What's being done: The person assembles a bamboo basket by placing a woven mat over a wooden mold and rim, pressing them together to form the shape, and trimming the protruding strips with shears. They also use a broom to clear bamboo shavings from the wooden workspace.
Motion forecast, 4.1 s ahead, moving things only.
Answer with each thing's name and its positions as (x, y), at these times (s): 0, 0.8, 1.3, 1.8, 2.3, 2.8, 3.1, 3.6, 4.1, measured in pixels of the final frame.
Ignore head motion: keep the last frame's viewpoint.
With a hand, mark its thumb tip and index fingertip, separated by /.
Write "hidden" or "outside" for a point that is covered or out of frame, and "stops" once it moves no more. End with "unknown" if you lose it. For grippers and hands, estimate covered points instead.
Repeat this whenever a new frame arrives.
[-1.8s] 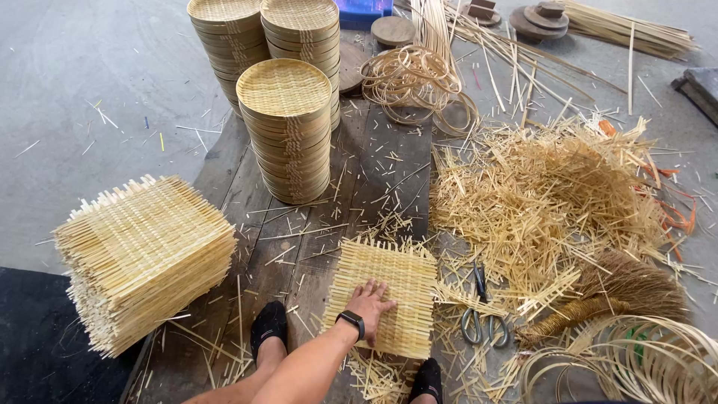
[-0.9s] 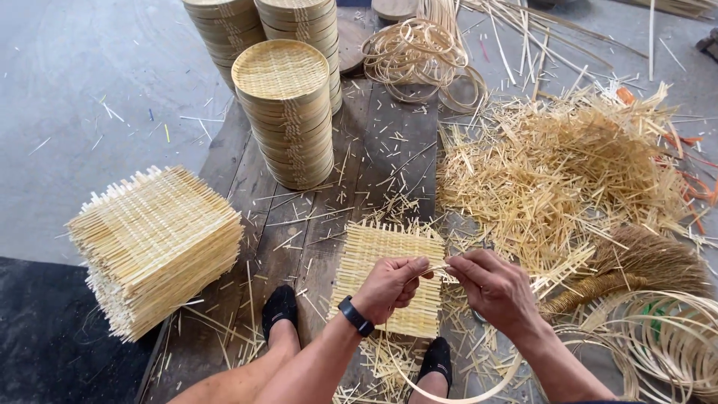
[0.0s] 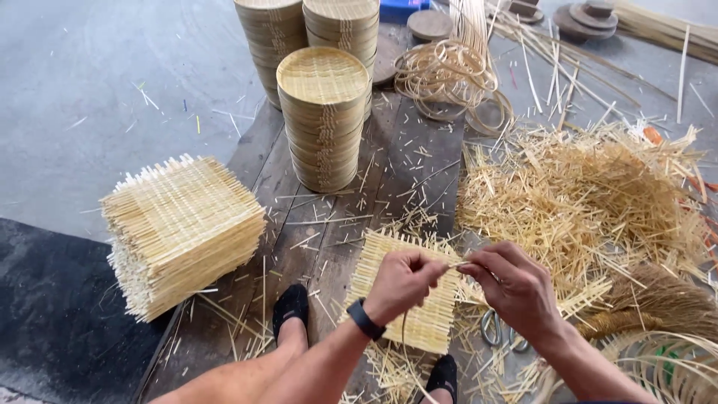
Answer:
woven bamboo mat: (404, 292) (404, 292) (404, 292) (404, 292) (404, 292) (404, 292) (404, 292) (404, 292) (401, 273)
thin bamboo hoop: (449, 331) (426, 252) (412, 285) (398, 286) (389, 299) (387, 303) (389, 301) (389, 306) (394, 293)
left hand: (443, 257)/(440, 274) (362, 218)/(375, 228) (367, 229)/(361, 246) (359, 263)/(357, 262) (351, 289)/(348, 284) (347, 298)/(344, 291) (349, 294)/(346, 290) (350, 297)/(347, 292) (396, 260)/(399, 261)
right hand: (463, 272)/(465, 262) (499, 234)/(471, 238) (467, 271)/(454, 287) (439, 296)/(441, 294) (428, 309)/(432, 304) (427, 306)/(431, 305) (428, 304)/(432, 304) (426, 311)/(431, 312) (369, 318)/(370, 290)

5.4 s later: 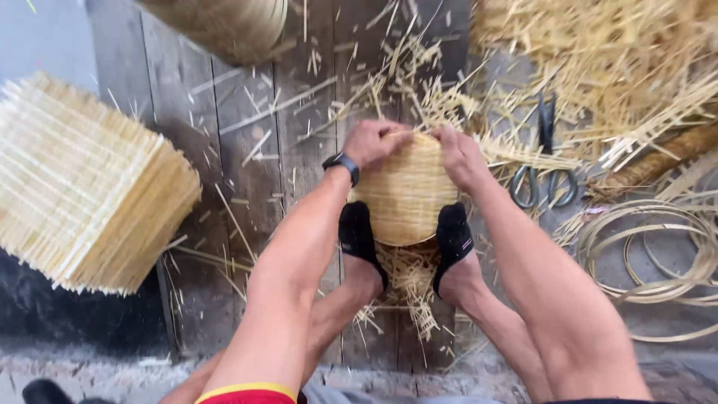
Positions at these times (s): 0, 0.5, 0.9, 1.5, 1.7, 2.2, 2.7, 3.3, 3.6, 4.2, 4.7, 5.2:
woven bamboo mat: (405, 185) (410, 211) (409, 198) (414, 214) (413, 207) (422, 207) (427, 209) (424, 212) (424, 211) (418, 211) (418, 212) (413, 216)
thin bamboo hoop: (405, 187) (407, 206) (405, 196) (412, 216) (411, 207) (419, 208) (424, 209) (420, 214) (421, 212) (415, 211) (415, 213) (410, 215)
round wooden mold with handle: hidden (412, 192) (408, 192) (413, 213) (414, 207) (424, 206) (428, 210) (423, 214) (423, 213) (416, 209) (416, 213) (411, 214)
metal shears: (545, 157) (545, 157) (530, 163) (564, 212) (508, 231) (494, 202) (484, 196) (490, 199) (480, 192) (489, 194) stops
left hand: (412, 135)/(403, 127) (388, 233)/(412, 220) (419, 210)/(369, 172) (429, 236)/(435, 193) (428, 232)/(415, 183) (435, 235)/(413, 179) (429, 244)/(430, 183) (431, 245)/(441, 187) (428, 244)/(452, 195) (425, 243)/(438, 194) (432, 243)/(437, 200) (418, 250)/(437, 217)
right hand: (445, 127)/(447, 134) (562, 225)/(565, 222) (517, 200)/(536, 189) (525, 216)/(535, 220) (498, 238)/(523, 232) (497, 213)/(517, 207) (490, 211)/(514, 199) (498, 200)/(514, 199) (487, 203)/(509, 193) (498, 198)/(514, 197) (498, 206)/(510, 192) (494, 203)/(511, 197)

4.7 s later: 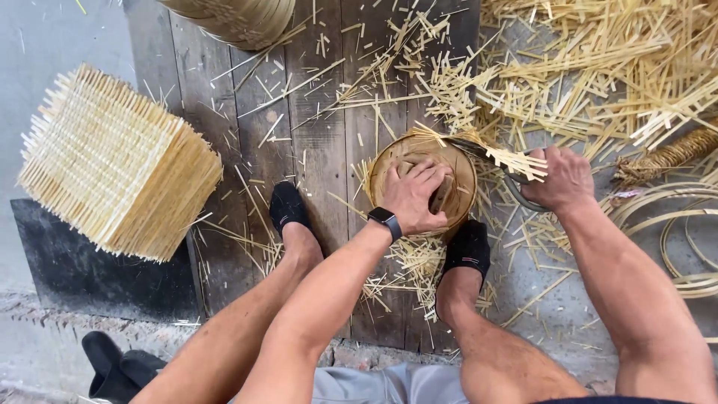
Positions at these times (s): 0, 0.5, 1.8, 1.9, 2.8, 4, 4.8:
woven bamboo mat: (423, 183) (421, 187) (419, 186) (417, 184) (417, 189) (428, 191) (423, 162)
thin bamboo hoop: (423, 184) (421, 187) (419, 185) (417, 183) (417, 188) (427, 191) (423, 162)
round wooden mold with handle: (424, 184) (421, 186) (420, 184) (418, 182) (418, 187) (427, 190) (423, 162)
metal shears: (499, 163) (504, 165) (496, 167) (500, 167) (539, 160) (582, 131) (582, 131)
left hand: (441, 216)/(447, 170) (428, 223)/(450, 189) (415, 215)/(438, 160) (410, 215)/(440, 163) (408, 208)/(448, 182) (376, 172)/(374, 173) (402, 207)/(401, 202)
right hand: (523, 177)/(539, 163) (519, 174)/(540, 168) (509, 175)/(529, 169) (516, 175)/(535, 170) (527, 164)/(552, 165) (474, 202)/(475, 201) (461, 197)/(459, 198)

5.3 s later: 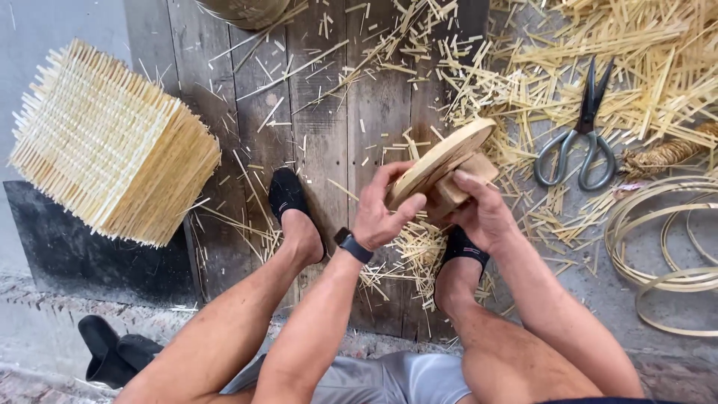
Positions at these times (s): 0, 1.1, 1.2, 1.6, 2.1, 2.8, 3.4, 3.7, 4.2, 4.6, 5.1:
woven bamboo mat: (438, 160) (391, 146) (415, 132) outside outside outside outside outside outside outside hidden
thin bamboo hoop: (440, 163) (390, 146) (413, 133) outside outside hidden hidden hidden hidden hidden hidden
round wooden mold with handle: (454, 177) (547, 181) (547, 179) (547, 179) (550, 173) (556, 185) stops
stack of round bamboo baskets: (243, 9) (243, 9) (243, 9) (243, 9) (243, 9) (243, 9) outside outside outside outside outside
left hand: (412, 193)/(405, 165) (411, 199)/(419, 177) (394, 198)/(408, 176) outside outside (308, 38)/outside outside outside outside outside (175, 65)/(172, 34)
right hand: (460, 176)/(454, 159) (522, 187)/(592, 162) (522, 186)/(592, 161) (520, 186)/(591, 161) (522, 181)/(591, 154) (419, 117)/(428, 72) (339, 42)/outside (338, 42)/outside (344, 40)/(340, 1) (349, 31)/outside (462, 37)/(449, 4)

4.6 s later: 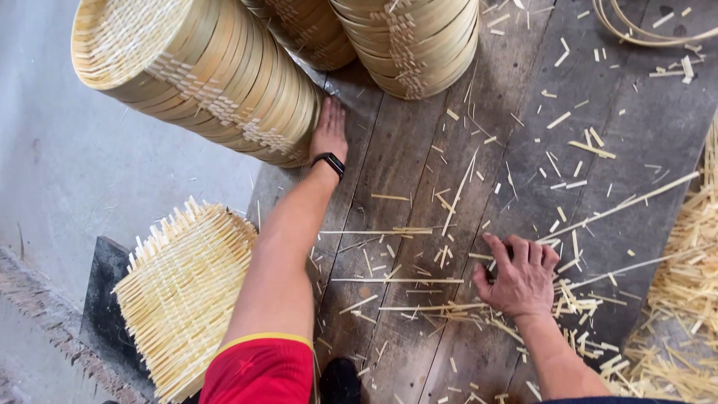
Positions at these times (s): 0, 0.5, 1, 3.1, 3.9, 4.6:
stack of round bamboo baskets: (204, 76) (301, 128) stops
woven bamboo mat: hidden hidden (211, 265) (211, 265) (211, 265) (230, 267)
left hand: (341, 134)/(343, 109) (321, 298)/(332, 275) outside outside outside (235, 319)/(222, 296)
right hand: (480, 267)/(488, 235) (607, 351)/(603, 311) outside unknown

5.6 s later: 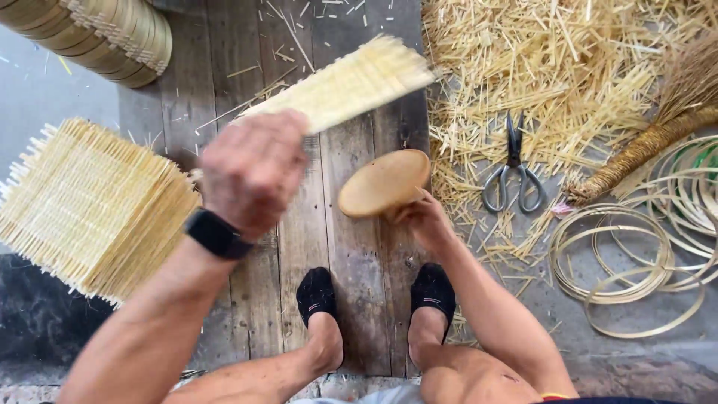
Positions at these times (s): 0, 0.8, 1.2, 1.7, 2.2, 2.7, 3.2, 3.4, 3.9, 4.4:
woven bamboo mat: (325, 95) (397, 185) (376, 193) (375, 191) (378, 189) (374, 183) (372, 180) (372, 178) (377, 179) (390, 177)
thin bamboo hoop: hidden hidden hidden hidden hidden hidden hidden hidden (646, 273) (452, 283)
left hand: (291, 150)/(299, 121) (378, 257)/(388, 239) (462, 375)/(480, 339) outside/(489, 362) (329, 203)/(325, 195) (345, 214)/(342, 174) (368, 240)/(389, 200) (370, 241)/(389, 200) (383, 236)/(394, 194) (421, 207)/(431, 196)
right hand: (413, 192)/(403, 182) (435, 204)/(437, 193) (413, 203)/(427, 193) (420, 207)/(430, 193) (417, 200)/(427, 190) (415, 199)/(434, 186) (450, 202)/(465, 191) (554, 245)/(570, 243) (594, 284)/(602, 284) (454, 231)/(458, 207)

